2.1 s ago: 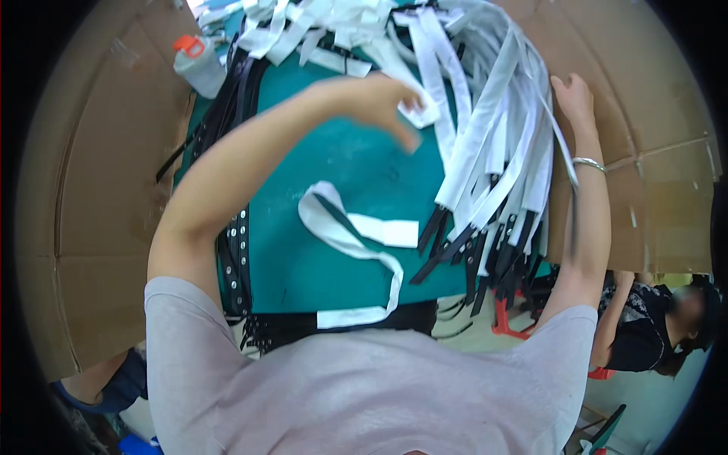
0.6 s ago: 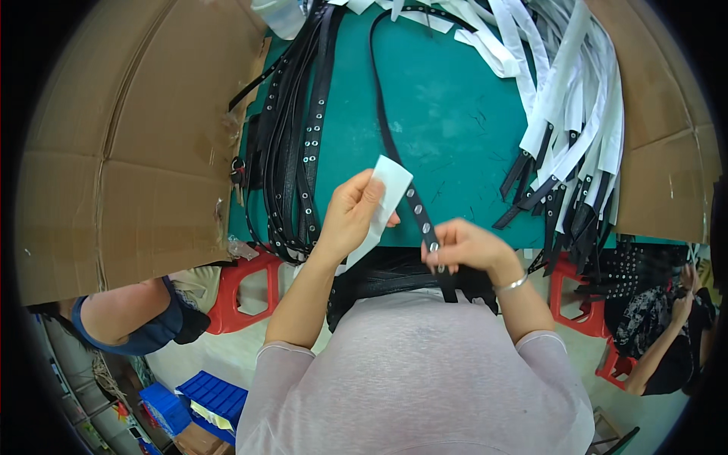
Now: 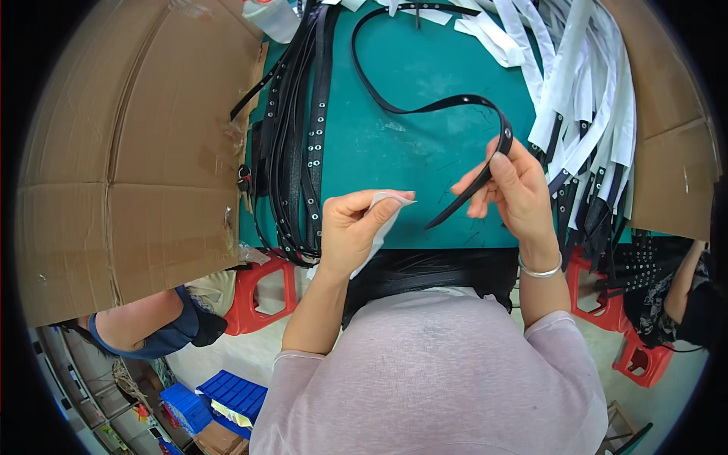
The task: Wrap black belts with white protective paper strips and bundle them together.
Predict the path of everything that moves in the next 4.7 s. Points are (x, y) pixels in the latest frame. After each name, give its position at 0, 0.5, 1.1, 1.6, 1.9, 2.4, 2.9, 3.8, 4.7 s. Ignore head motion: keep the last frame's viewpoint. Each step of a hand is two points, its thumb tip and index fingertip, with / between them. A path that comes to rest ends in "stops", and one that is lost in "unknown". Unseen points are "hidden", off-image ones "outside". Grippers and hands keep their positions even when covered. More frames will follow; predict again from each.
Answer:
white protective sleeve: (375, 233) (389, 212) (389, 217) (389, 255) (369, 265) (255, 384) (289, 309) (307, 267) (331, 226)
black belt with eyelets: (427, 108) (443, 88) (424, 93) (409, 104) (365, 108) (247, 166) (332, 113) (381, 108) (396, 89)
left hand: (392, 198)/(400, 189) (402, 213)/(397, 205) (402, 216)/(398, 207) (389, 204)/(426, 212) (377, 211)/(418, 225) (258, 320)/(282, 332) (316, 236)/(333, 253) (361, 219)/(368, 228) (414, 165)/(413, 167)
right hand: (496, 153)/(479, 156) (478, 139)/(470, 143) (447, 150)/(443, 146) (419, 157)/(423, 155) (400, 143)/(388, 153) (263, 243)/(263, 245) (328, 169)/(320, 170) (405, 115)/(402, 116) (410, 116)/(401, 109)

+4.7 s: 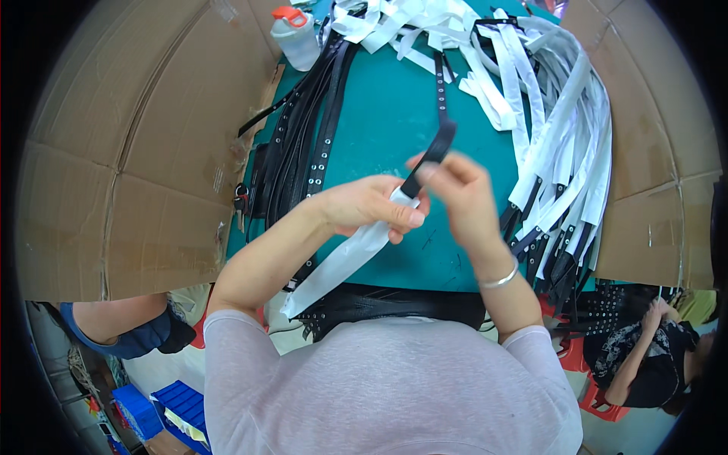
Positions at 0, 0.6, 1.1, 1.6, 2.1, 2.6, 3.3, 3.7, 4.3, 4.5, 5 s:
white protective sleeve: (341, 259) (344, 279) (334, 291) (339, 287) (344, 282) (344, 274) (347, 284) (351, 283) (352, 277) (351, 276) (378, 262)
black belt with eyelets: (430, 159) (420, 176) (423, 182) (417, 191) (430, 193) (454, 173) (450, 180) (444, 188) (441, 202) (446, 198) (474, 155)
left hand: (420, 217)/(417, 217) (414, 236)/(414, 231) (416, 191)/(428, 196) (378, 254)/(387, 266) (384, 225)/(404, 251) (404, 213)/(415, 236) (422, 229)/(410, 249) (421, 185)/(428, 223) (402, 221)/(398, 216) (407, 215)/(402, 205) (445, 182)/(434, 166)
right hand: (421, 173)/(413, 163) (420, 163)/(411, 162) (404, 203)/(409, 207) (420, 180)/(418, 186) (425, 195)/(423, 189) (448, 175)/(450, 165) (440, 184)/(439, 188) (430, 202)/(429, 198) (450, 191)/(439, 196) (457, 190)/(444, 194) (496, 145)/(484, 157)

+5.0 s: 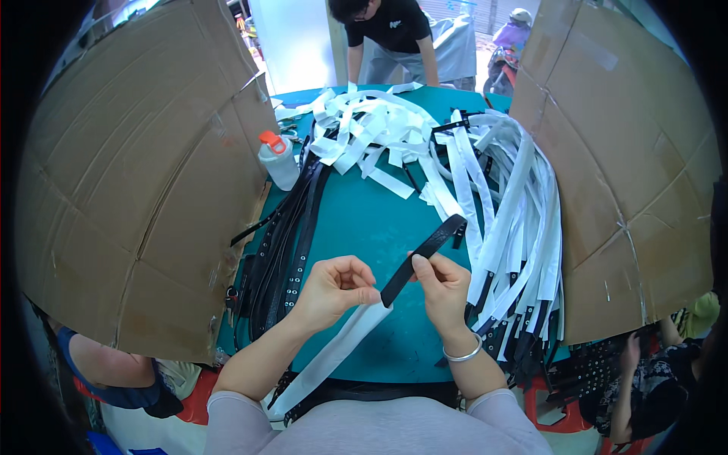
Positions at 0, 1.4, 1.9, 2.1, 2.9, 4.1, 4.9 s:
white protective sleeve: (330, 356) (307, 303) (310, 324) (310, 324) (310, 324) (310, 324) (296, 303)
black belt with eyelets: (409, 266) (312, 296) (312, 324) (312, 324) (312, 324) (312, 324) (324, 272)
bundle of black belts: (373, 390) (373, 390) (392, 403) (389, 409) outside (306, 227) (288, 221)
left hand: (375, 294)/(367, 282) (269, 391)/(268, 387) (375, 423)/(378, 378) (373, 433)/(383, 404) outside/(431, 443) (368, 325)/(363, 306) (243, 314)/(245, 313)
right hand: (418, 258)/(411, 268) (392, 348)/(388, 341) (427, 417)/(417, 412) (426, 410)/(416, 400) outside/(484, 443) (408, 177)/(409, 178) (355, 272)/(351, 262)

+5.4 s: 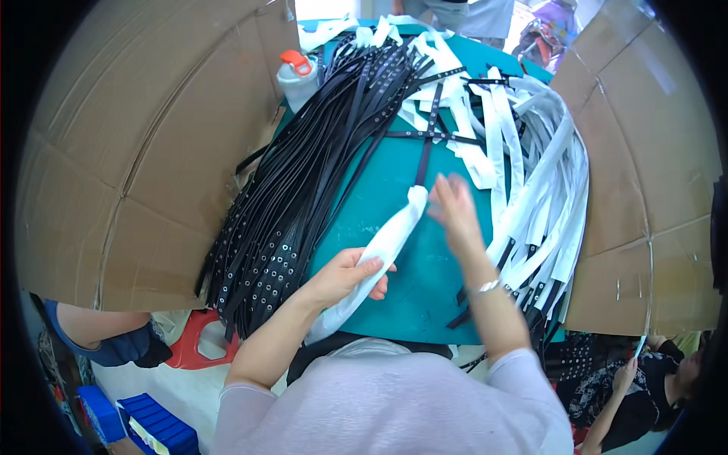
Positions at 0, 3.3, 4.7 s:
white protective sleeve: (373, 259) (148, 320) (278, 324)
black belt with eyelets: (396, 230) (138, 300) (213, 345)
right hand: (439, 177)/(438, 180) (293, 398)/(274, 384) (304, 223)/(292, 195)

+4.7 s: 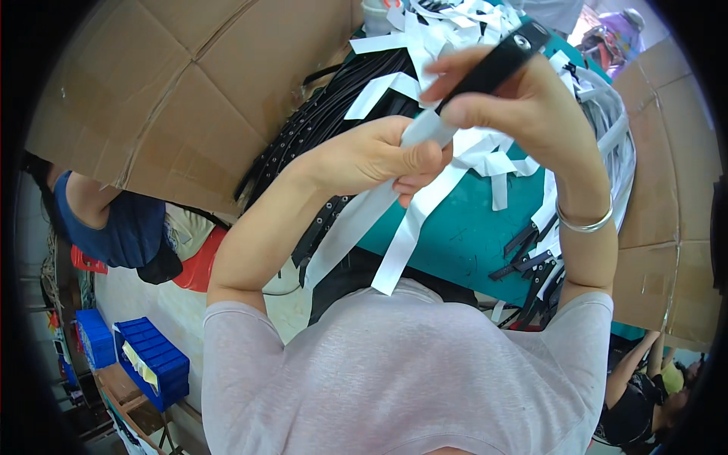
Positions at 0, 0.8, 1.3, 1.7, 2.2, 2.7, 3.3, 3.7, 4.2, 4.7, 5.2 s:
white protective sleeve: (362, 214) (382, 198) (540, 168) (593, 148) (592, 157) stops
black belt with eyelets: (438, 114) (446, 106) (533, 168) (593, 149) hidden hidden hidden hidden hidden hidden hidden
white protective sleeve: (478, 107) (478, 107) (478, 107) (465, 101) (367, 146) (323, 257) (227, 295) (269, 297) (348, 290) (366, 241) (380, 237)
black belt with eyelets: hidden hidden hidden hidden hidden hidden (367, 166) (383, 167) (407, 156) (462, 132) (468, 127)
left hand: (439, 149)/(428, 174) (448, 134)/(444, 157) outside (466, 157)/(458, 139) (376, 111)/(383, 110) (292, 314)/(288, 252) (151, 290)/(152, 275) (334, 267)/(336, 263) (382, 235)/(383, 227) (387, 241)/(388, 233) (392, 238)/(393, 229)
right hand: (450, 95)/(434, 72) (461, 78)/(456, 78) (529, 156)/(522, 157) (585, 140)/(593, 121) (498, 135)/(506, 117) (370, 158)/(370, 172) (351, 193)/(371, 195) (366, 188)/(383, 177) (417, 178)/(408, 192) (460, 174)/(453, 155) (453, 192)/(453, 186)

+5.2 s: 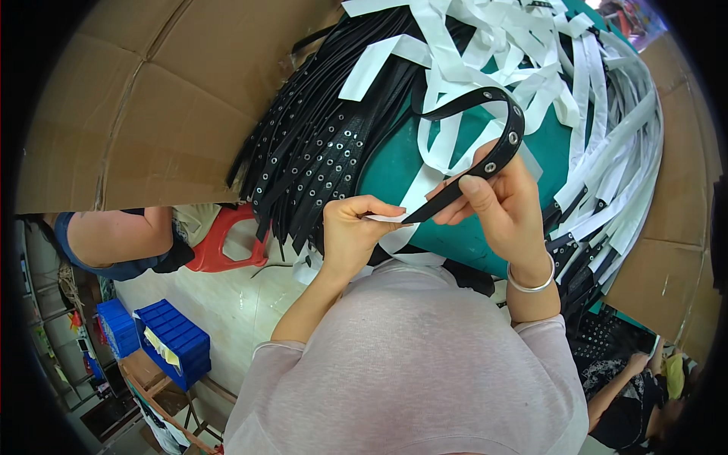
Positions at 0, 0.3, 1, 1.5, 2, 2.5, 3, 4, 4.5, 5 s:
white protective sleeve: (384, 218) (386, 221) (384, 240) (352, 274) (297, 339) (277, 333) (213, 321) (321, 291) (310, 296) (319, 284)
black belt with eyelets: (483, 94) (477, 96) (447, 111) (407, 139) (330, 209) (324, 218) (284, 263) (346, 203) (352, 198) (368, 172)
left hand: (397, 220)/(398, 211) (402, 220)/(402, 212) (390, 198)/(410, 212) (376, 232)/(378, 252) (319, 301)/(312, 306) (314, 290)/(302, 293) (261, 361)/(249, 351) (348, 287)/(334, 275) (330, 300)/(319, 286) (339, 286)/(330, 275)
right hand: (466, 176)/(467, 167) (446, 181)/(449, 172) (417, 183)/(417, 175) (372, 214)/(367, 207) (321, 235)/(318, 239) (336, 182)/(342, 192) (280, 263)/(276, 263) (345, 195)/(337, 191) (333, 208)/(332, 204) (352, 184)/(355, 167)

